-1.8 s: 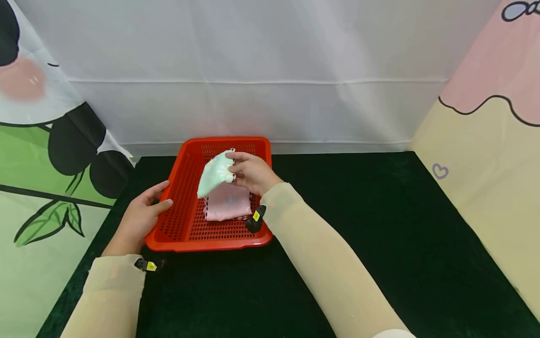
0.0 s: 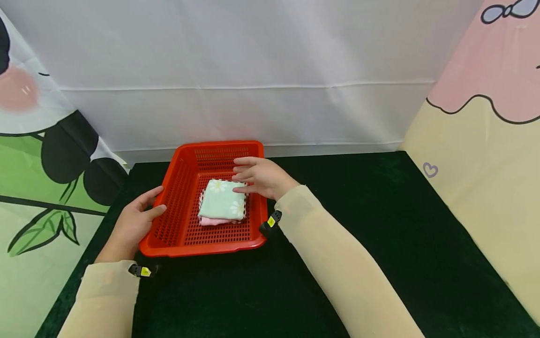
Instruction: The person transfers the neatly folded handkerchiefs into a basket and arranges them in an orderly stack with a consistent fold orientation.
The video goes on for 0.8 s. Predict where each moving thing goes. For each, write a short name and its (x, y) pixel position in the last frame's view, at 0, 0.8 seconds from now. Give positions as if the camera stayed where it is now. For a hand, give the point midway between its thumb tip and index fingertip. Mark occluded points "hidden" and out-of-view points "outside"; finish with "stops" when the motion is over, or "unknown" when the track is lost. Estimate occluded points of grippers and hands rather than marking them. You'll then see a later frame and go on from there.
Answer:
right hand: (227, 167) (269, 172)

